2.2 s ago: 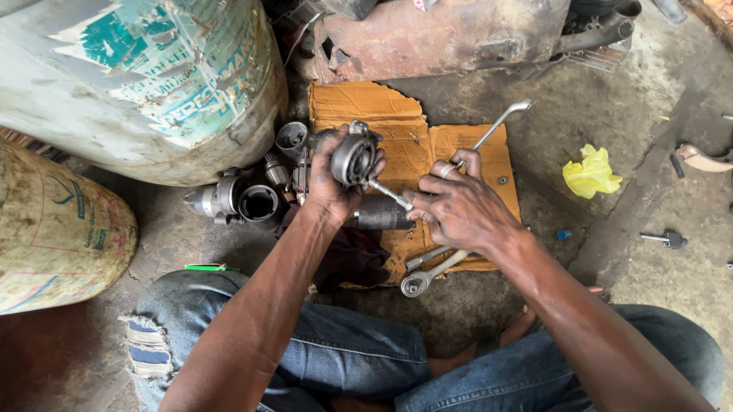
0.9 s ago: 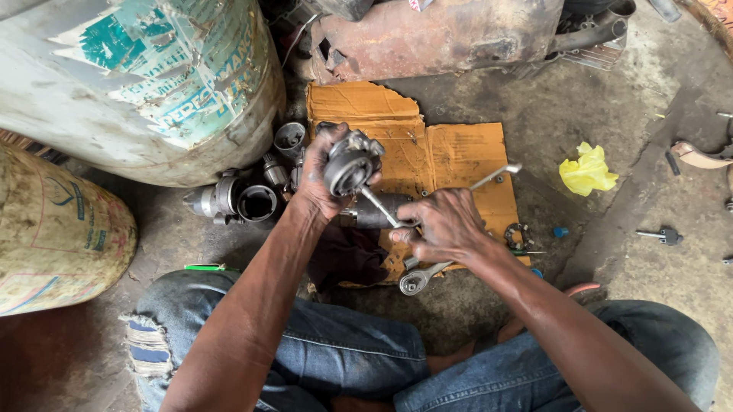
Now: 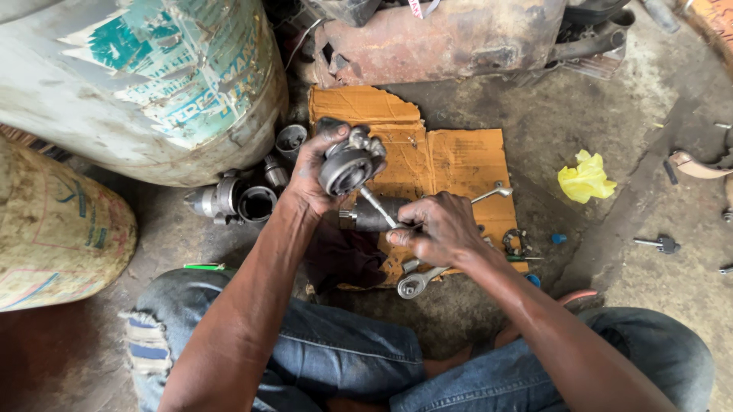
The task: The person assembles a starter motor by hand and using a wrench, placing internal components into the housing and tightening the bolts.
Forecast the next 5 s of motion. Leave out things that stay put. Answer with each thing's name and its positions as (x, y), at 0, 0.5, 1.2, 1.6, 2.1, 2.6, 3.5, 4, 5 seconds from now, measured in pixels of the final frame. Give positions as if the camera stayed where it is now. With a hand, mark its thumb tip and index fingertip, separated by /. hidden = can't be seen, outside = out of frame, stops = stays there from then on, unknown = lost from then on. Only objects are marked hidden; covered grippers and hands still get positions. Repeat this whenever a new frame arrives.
silver starter motor housing: (346, 161) (344, 154) (341, 145) (339, 155) (339, 168) (333, 171) (338, 143) (369, 204) (364, 207)
long bent steel wrench: (451, 209) (447, 208) (440, 215) (486, 200) (488, 212) stops
dark cylindrical motor body: (381, 215) (381, 215) (381, 215) (381, 215) (382, 214) (415, 221) (419, 220) (455, 200) (421, 204)
left hand: (344, 125)/(365, 127) (332, 123)/(346, 116) (326, 115)/(338, 113) (320, 140)/(327, 137) (327, 154)/(330, 156) (330, 161)/(323, 187) (340, 163)/(315, 131) (357, 211)/(376, 172) (346, 212)/(362, 188)
right hand: (395, 239)/(410, 240) (397, 231)/(402, 229) (403, 218)/(400, 208) (465, 219)/(458, 214) (388, 244)/(385, 189) (432, 241)/(419, 198) (434, 241)/(420, 194) (464, 217)/(454, 182) (439, 219)/(424, 183)

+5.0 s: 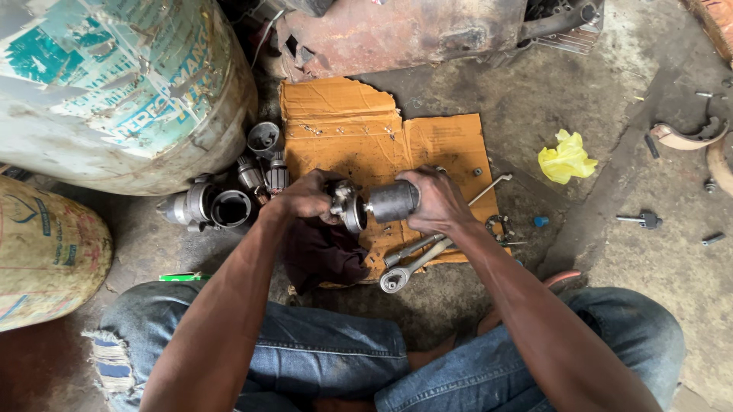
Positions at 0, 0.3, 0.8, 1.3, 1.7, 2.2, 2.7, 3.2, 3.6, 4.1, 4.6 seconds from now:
silver starter motor housing: (344, 205) (350, 194) (354, 199) stops
left hand: (324, 211)/(342, 185) (354, 226)/(353, 170) (360, 237)/(360, 177) (360, 233)/(359, 183) (362, 234)/(359, 179) (372, 236)/(363, 160) (366, 237)/(368, 174) (365, 237)/(368, 175) (368, 236)/(370, 174) stops
right hand: (419, 214)/(402, 177) (423, 213)/(406, 174) (421, 215)/(402, 177) (417, 217)/(399, 179) (418, 220)/(401, 183) (419, 223)/(398, 183) (416, 219)/(398, 186) (413, 218)/(398, 181) (411, 220)/(398, 184) (411, 227)/(394, 183) (427, 183)/(443, 187)

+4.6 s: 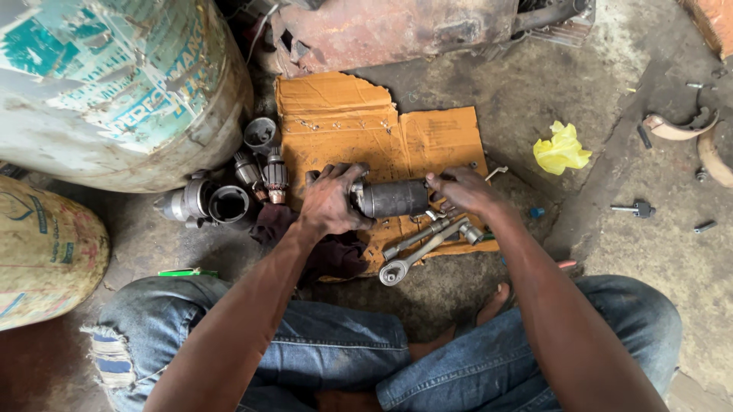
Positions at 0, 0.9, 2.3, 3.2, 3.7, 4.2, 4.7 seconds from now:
right hand: (425, 177)/(440, 181) (423, 173)/(432, 193) (398, 229)/(393, 184) (399, 227)/(392, 185) (400, 228)/(395, 180) (426, 181)/(430, 191) (428, 186)/(430, 192)

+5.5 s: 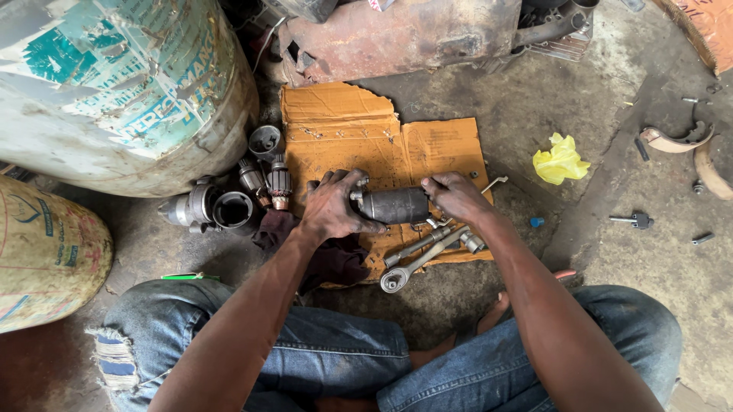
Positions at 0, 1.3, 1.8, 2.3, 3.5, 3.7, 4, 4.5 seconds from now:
right hand: (423, 183)/(429, 198) (430, 181)/(435, 199) (428, 183)/(431, 195) (425, 185)/(428, 198) (401, 226)/(401, 187) (400, 226)/(399, 187) (404, 214)/(413, 178) (423, 189)/(430, 197)

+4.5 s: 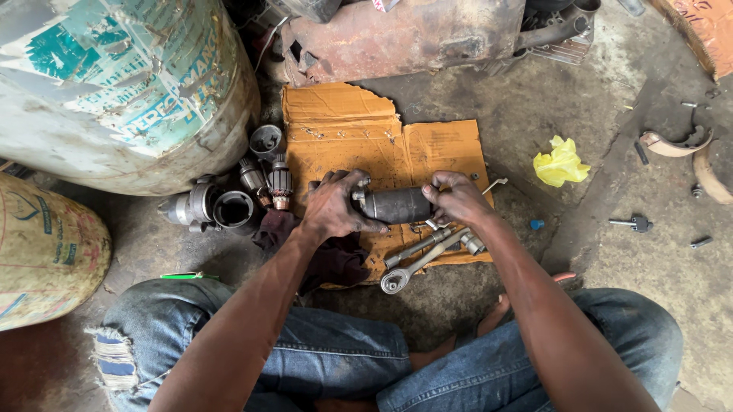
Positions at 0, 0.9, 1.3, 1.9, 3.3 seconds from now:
right hand: (424, 189)/(431, 196) (429, 185)/(427, 190) (427, 177)/(429, 186) (425, 176)/(429, 189) (432, 203)/(423, 202)

